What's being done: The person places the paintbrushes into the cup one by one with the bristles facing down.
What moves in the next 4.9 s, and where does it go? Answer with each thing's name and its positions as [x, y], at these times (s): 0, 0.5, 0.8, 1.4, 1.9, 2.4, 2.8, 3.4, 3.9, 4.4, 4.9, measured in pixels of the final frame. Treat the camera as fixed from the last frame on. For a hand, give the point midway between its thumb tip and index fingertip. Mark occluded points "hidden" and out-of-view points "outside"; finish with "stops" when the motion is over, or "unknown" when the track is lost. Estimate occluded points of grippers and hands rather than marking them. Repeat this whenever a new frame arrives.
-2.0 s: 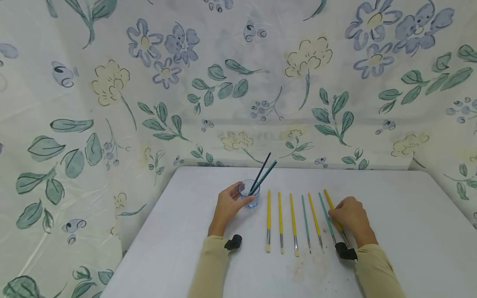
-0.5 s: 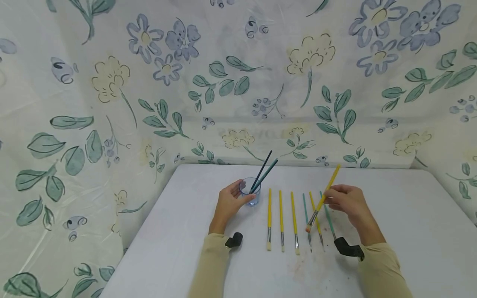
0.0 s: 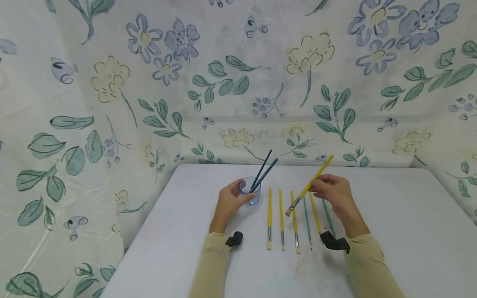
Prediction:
thick yellow paintbrush: [310, 185] [298, 174] [293, 170] [282, 165] [274, 168] [269, 172] [267, 175] stops
right hand: [300, 179] [288, 170] [283, 167] [270, 163] [262, 166] [257, 171] [255, 173] [254, 176] [257, 179] [277, 174] [302, 179]

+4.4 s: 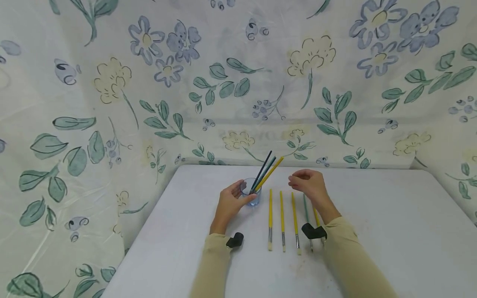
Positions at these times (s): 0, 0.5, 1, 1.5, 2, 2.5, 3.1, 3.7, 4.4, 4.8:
teal paintbrush: [330, 219] [330, 219] [330, 219] [330, 219] [330, 221] [330, 223] [330, 222] [323, 212] [316, 199] [307, 192]
right hand: [278, 176] [303, 181] [312, 194] [315, 203] [316, 211] [317, 214] [316, 214] [311, 203] [307, 190] [298, 185]

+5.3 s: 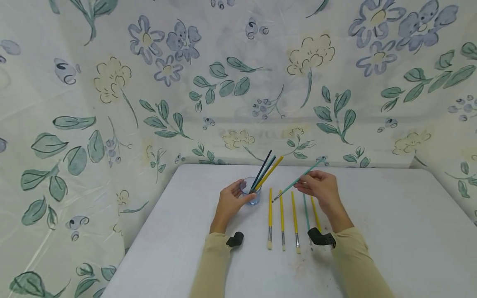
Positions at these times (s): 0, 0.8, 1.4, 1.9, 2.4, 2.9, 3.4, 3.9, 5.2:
teal paintbrush: [297, 180] [282, 177] [273, 175] [267, 174] [264, 177] [263, 181] stops
right hand: [289, 176] [273, 173] [264, 171] [257, 171] [252, 176] [252, 178] [266, 176] [291, 177] [303, 200]

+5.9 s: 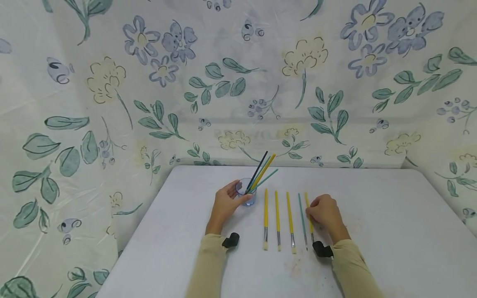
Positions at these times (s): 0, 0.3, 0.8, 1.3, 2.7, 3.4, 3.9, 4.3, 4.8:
thin yellow paintbrush: [310, 221] [310, 223] [310, 223] [309, 218] [293, 199] [295, 184] [282, 173] [274, 173] [271, 172]
right hand: [296, 209] [297, 213] [296, 211] [296, 207] [286, 191] [287, 178] [275, 169] [267, 167] [263, 166]

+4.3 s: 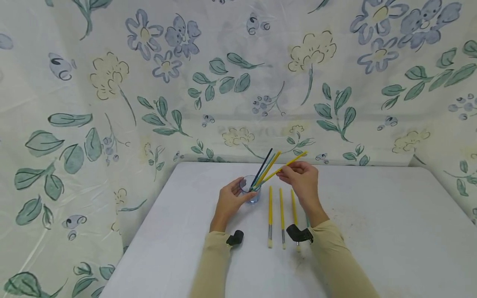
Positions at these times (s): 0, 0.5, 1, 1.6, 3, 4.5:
thin yellow paintbrush: [279, 171] [275, 170] [270, 172] [265, 177] stops
right hand: [271, 166] [267, 164] [261, 166] [257, 174] [293, 185] [293, 206]

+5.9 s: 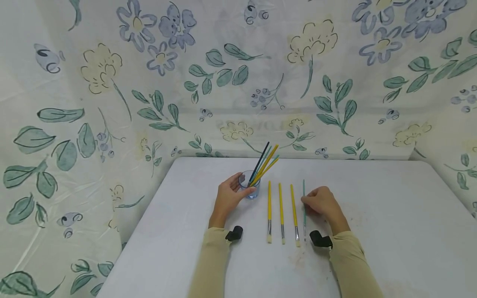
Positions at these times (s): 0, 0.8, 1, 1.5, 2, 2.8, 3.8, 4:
thin teal paintbrush: [304, 210] [301, 205] [300, 203] [291, 195] [286, 187] [278, 169] [266, 170] [264, 172]
right hand: [292, 200] [291, 193] [290, 191] [283, 186] [278, 179] [269, 166] [256, 165] [253, 166]

